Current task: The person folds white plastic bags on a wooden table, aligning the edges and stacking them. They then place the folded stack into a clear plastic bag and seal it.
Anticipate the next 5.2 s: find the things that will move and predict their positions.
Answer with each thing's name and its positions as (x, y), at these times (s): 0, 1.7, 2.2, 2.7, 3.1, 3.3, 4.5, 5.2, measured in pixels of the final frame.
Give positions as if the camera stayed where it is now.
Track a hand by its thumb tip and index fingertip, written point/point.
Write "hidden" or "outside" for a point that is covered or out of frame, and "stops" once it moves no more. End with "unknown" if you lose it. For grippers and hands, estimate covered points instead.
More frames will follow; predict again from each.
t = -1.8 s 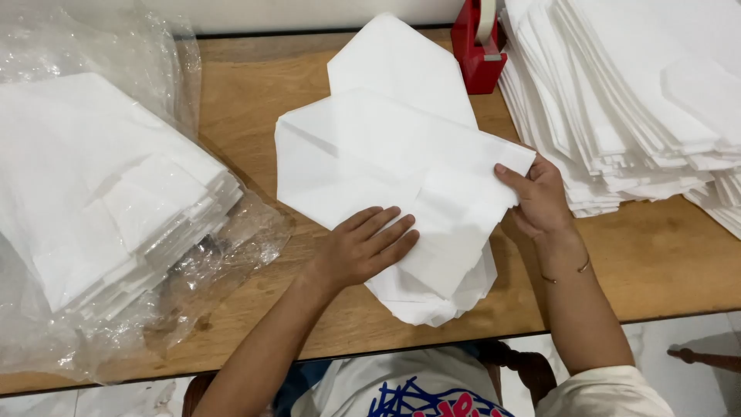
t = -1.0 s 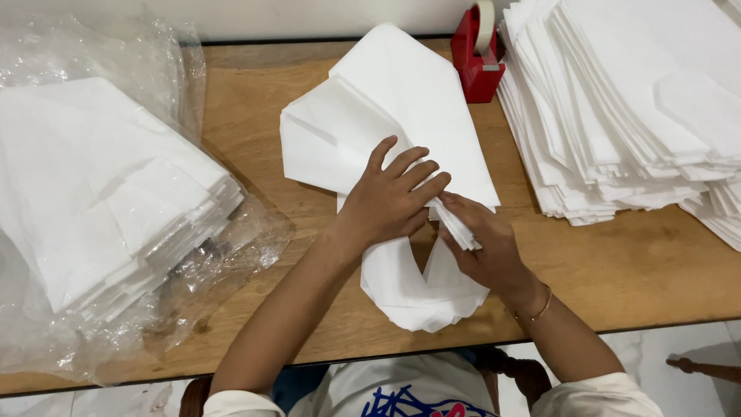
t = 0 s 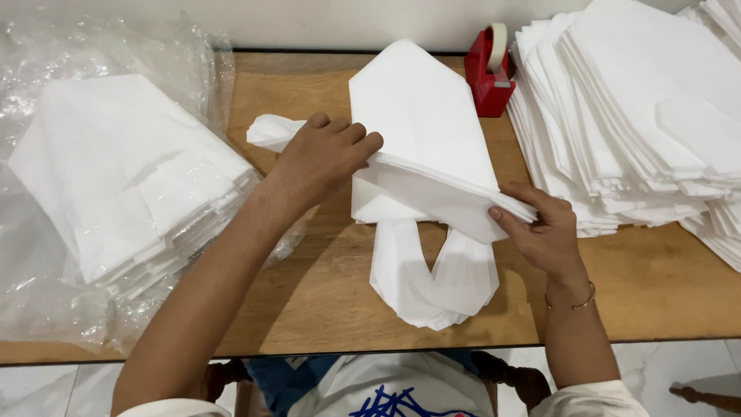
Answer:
bundle of white bags: (399, 180) (334, 304) (218, 291) (159, 259) (126, 213) (138, 224) (104, 231) (179, 241)
clear plastic packing bag: (148, 203) (132, 200) (120, 201) (129, 201) (115, 205) (126, 210) (132, 207) (152, 197)
left hand: (356, 161)/(367, 149) (100, 202)/(135, 171) (161, 190)/(145, 197) (174, 197)/(154, 197) (159, 250)/(153, 215) (171, 303)/(133, 262) (118, 316)/(100, 314) (145, 313)/(156, 307)
right hand: (491, 208)/(502, 184) (467, 357)/(461, 356) (318, 375)/(321, 367) (218, 320)/(212, 322) (228, 274)/(213, 264) (265, 279)/(249, 266) (206, 314)/(198, 296) (286, 269)/(285, 227)

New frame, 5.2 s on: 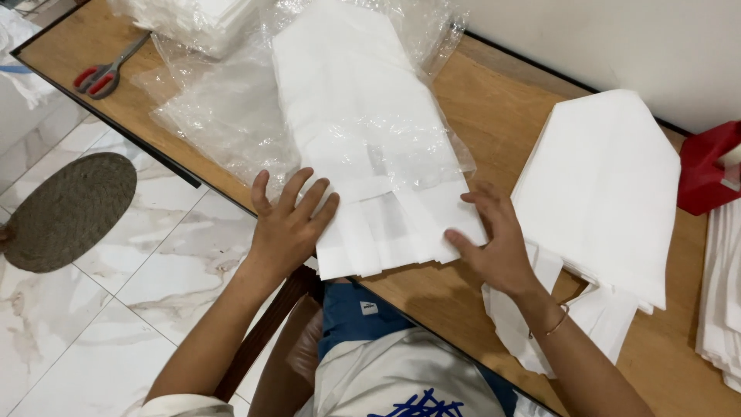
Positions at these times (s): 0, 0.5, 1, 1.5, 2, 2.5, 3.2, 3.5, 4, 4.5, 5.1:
bundle of white bags: (376, 162) (363, 129) (352, 95) (348, 83) (345, 80) (349, 85) stops
bundle of white bags: hidden hidden hidden hidden hidden hidden (609, 190) (611, 195) (621, 189) (676, 170) (628, 191)
clear plastic packing bag: (365, 118) (360, 112) (358, 109) (355, 105) (350, 102) (357, 104) (390, 121) stops
left hand: (329, 202)/(335, 202) (313, 200)/(341, 191) (391, 162)/(395, 158) (399, 181)/(400, 178) (396, 201)/(399, 193) (416, 223)/(419, 214) (517, 262)/(549, 232) (510, 249)/(537, 234) (534, 225)/(562, 220) (638, 189)/(671, 163) (599, 263)/(640, 263)
right hand: (446, 234)/(462, 199) (393, 221)/(382, 196) (378, 182)/(368, 149) (370, 152)/(359, 124) (362, 185)/(353, 148) (386, 232)/(376, 192) (630, 280)/(650, 261) (632, 284)/(646, 265) (644, 307)/(674, 269) (731, 274)/outside (673, 248)/(686, 263)

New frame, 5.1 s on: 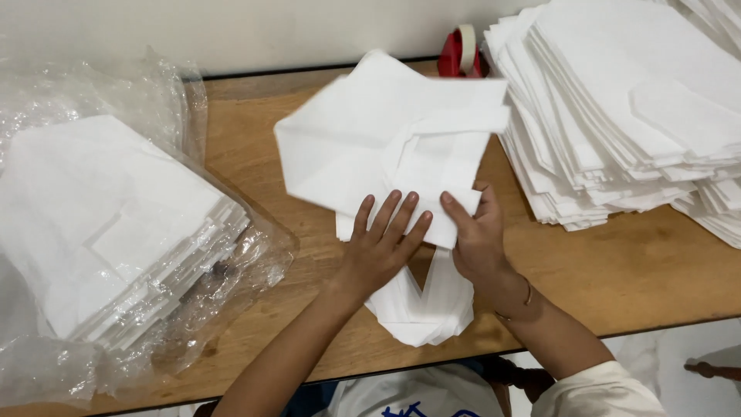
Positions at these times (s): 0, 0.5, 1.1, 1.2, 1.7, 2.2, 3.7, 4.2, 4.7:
bundle of white bags: (391, 156) (386, 182) (369, 177) (370, 172) (391, 177) (386, 176) (375, 243) (274, 304) (161, 303)
clear plastic packing bag: (133, 243) (133, 243) (133, 243) (133, 243) (133, 243) (133, 243) (87, 253) (69, 269) (64, 267)
left hand: (415, 228)/(434, 213) (410, 249)/(425, 230) (440, 227)/(440, 176) (447, 217)/(445, 167) (386, 181)/(383, 156) (340, 158)/(335, 148) (128, 262)/(133, 268) (123, 217)/(124, 225) (131, 223)/(134, 232)
right hand: (444, 186)/(463, 189) (480, 158)/(488, 147) (446, 219)/(431, 188) (437, 230)/(433, 187) (472, 180)/(476, 168) (483, 193)/(486, 164) (540, 276)/(540, 281) (405, 359)/(392, 349) (251, 359)/(238, 348)

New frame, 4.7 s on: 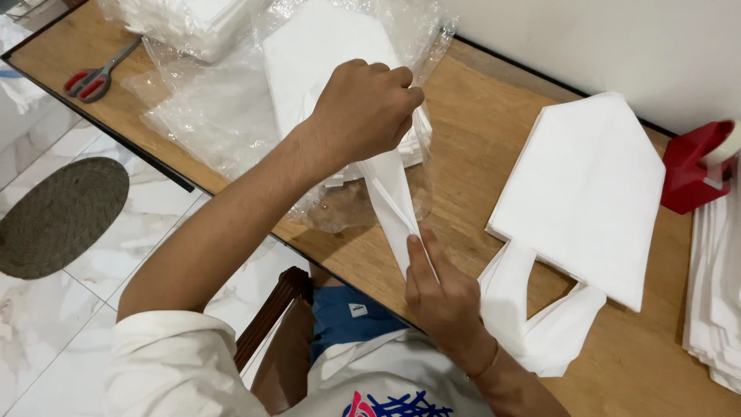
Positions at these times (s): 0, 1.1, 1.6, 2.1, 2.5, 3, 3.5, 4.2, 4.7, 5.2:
bundle of white bags: (380, 174) (368, 174) (381, 184) (380, 184) (373, 191) (357, 178) (368, 198) (361, 132) (342, 98) (344, 89)
left hand: (399, 106)/(394, 114) (321, 184)/(336, 163) (307, 193)/(328, 178) (290, 184)/(292, 164) (266, 177)/(263, 180) (274, 184)/(262, 170) (394, 148)/(386, 112) (352, 165)/(363, 154) (305, 178)/(299, 167) (309, 189)/(301, 180)
right hand: (413, 258)/(413, 243) (437, 213)/(440, 192) (438, 252)/(466, 205) (437, 244)/(416, 223) (450, 236)/(422, 231) (407, 232)/(390, 230) (406, 249)/(391, 248) (391, 213)/(380, 191) (380, 174)/(363, 141) (358, 151)/(354, 120)

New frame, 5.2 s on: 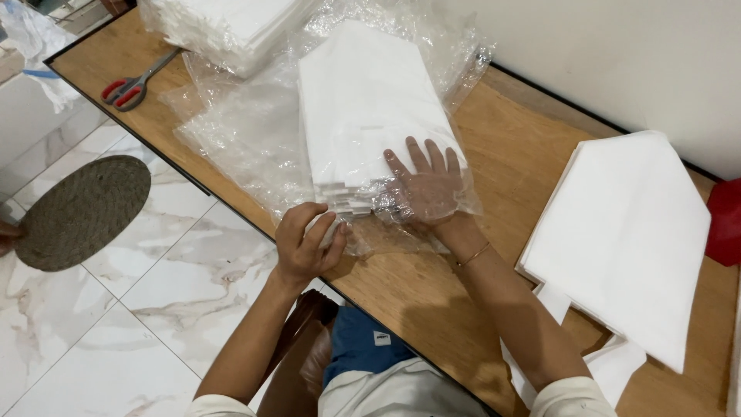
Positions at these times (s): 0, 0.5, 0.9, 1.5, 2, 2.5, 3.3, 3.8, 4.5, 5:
bundle of white bags: hidden hidden hidden hidden (630, 236) (630, 236) (645, 233) (662, 234) (645, 248) (597, 254)
left hand: (340, 222)/(334, 214) (344, 223)/(341, 220) (348, 230)/(346, 228) (370, 254)/(369, 253) (537, 325)/(557, 297) (537, 300)/(560, 272) (551, 261)/(578, 256) (621, 277)/(633, 239) (599, 326)/(645, 331) (583, 309)/(615, 317)
right hand: (388, 179)/(387, 148) (376, 201)/(379, 161) (372, 231)/(387, 207) (381, 253)/(383, 209) (559, 313)/(573, 283) (652, 325)/(668, 305) (637, 355)/(685, 316) (730, 337)/(740, 339) (684, 325)/(694, 328) outside/(721, 311)

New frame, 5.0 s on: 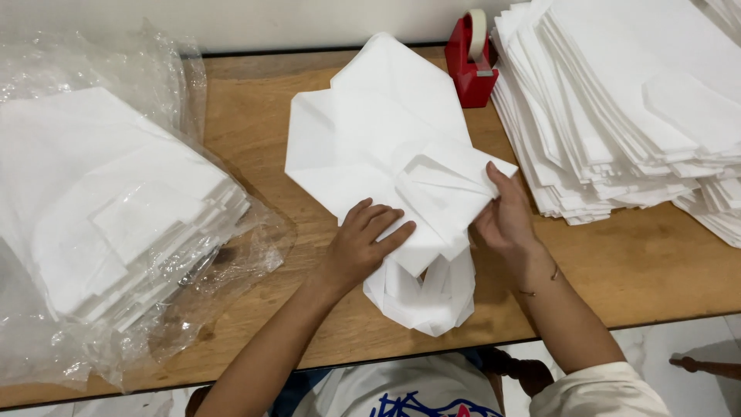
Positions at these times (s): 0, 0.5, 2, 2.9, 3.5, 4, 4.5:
bundle of white bags: (388, 174) (393, 165) (391, 150) (361, 182) (340, 200) (393, 241) (284, 271)
clear plastic packing bag: (133, 229) (133, 229) (133, 229) (133, 229) (133, 229) (119, 211) (102, 213)
left hand: (397, 232)/(416, 223) (390, 228)/(395, 216) (437, 197)/(449, 146) (340, 172)/(309, 160) (172, 332)/(178, 318) (104, 271)/(97, 229) (131, 215)/(108, 202)
right hand: (487, 161)/(479, 160) (470, 193)/(486, 154) (468, 203)/(470, 181) (479, 208)/(476, 180) (473, 276)/(450, 250) (547, 284)/(551, 288) (419, 369)/(395, 321)

